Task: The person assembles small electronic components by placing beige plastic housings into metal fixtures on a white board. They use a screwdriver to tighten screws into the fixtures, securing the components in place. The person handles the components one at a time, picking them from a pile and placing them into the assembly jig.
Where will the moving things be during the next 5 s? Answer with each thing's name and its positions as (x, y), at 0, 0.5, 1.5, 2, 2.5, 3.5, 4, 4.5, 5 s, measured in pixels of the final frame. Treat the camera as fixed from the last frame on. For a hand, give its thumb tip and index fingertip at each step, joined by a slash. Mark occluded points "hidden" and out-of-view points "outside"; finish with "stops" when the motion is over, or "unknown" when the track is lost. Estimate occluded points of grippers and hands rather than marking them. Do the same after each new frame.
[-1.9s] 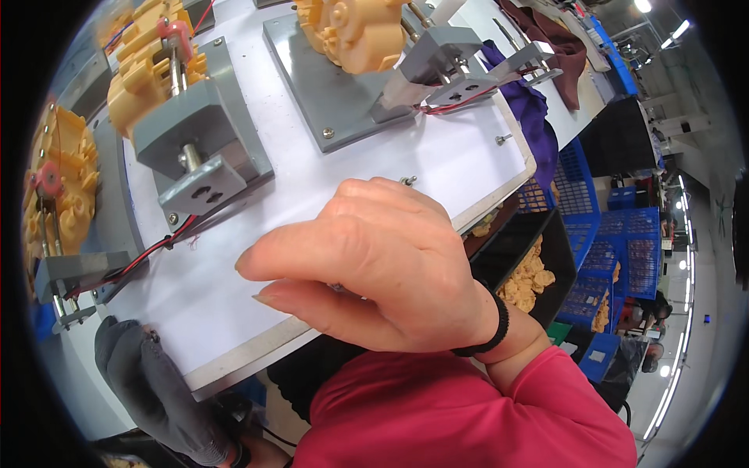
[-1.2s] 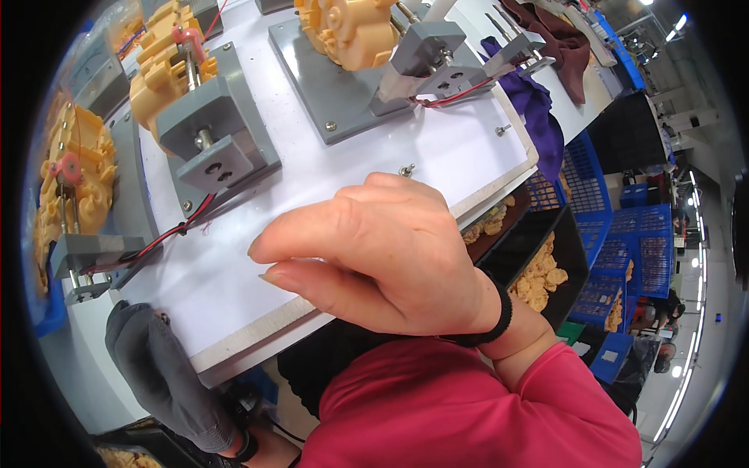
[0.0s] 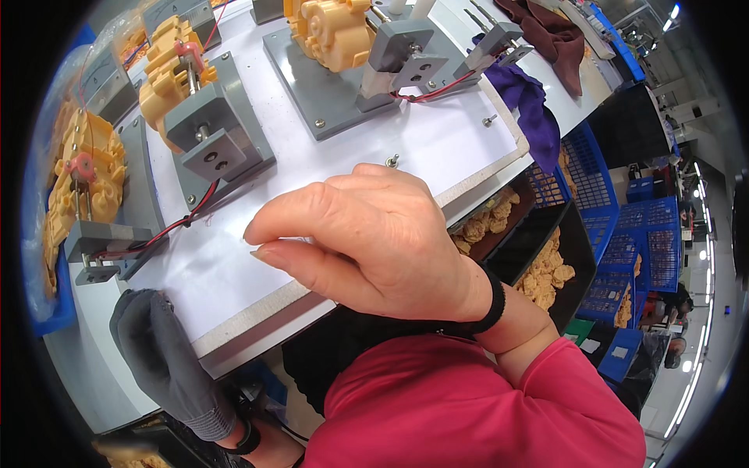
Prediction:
right hand: (267, 248)/(285, 237) (268, 249)/(286, 238) (270, 249)/(286, 238) (269, 248)/(285, 237) (270, 249)/(287, 238) (257, 247)/(281, 240) (252, 242)/(275, 238) (247, 237)/(273, 239) (252, 236)/(264, 221)

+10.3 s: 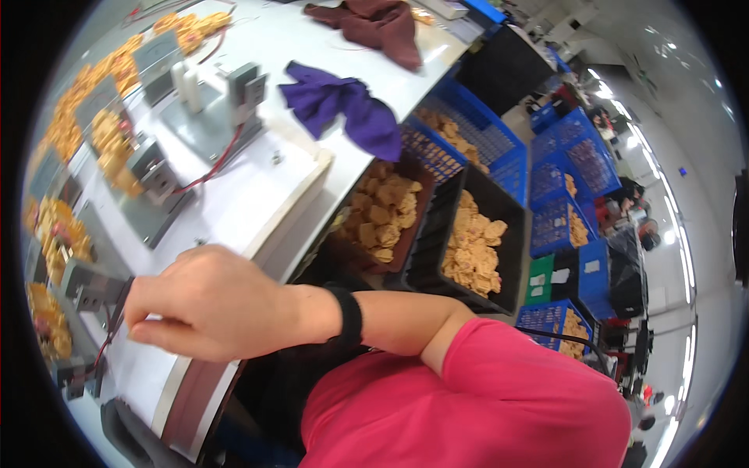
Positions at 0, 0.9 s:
left hand: (126, 408)/(111, 401) (143, 401)/(131, 396)
right hand: (145, 334)/(150, 322) (168, 317)/(155, 308)

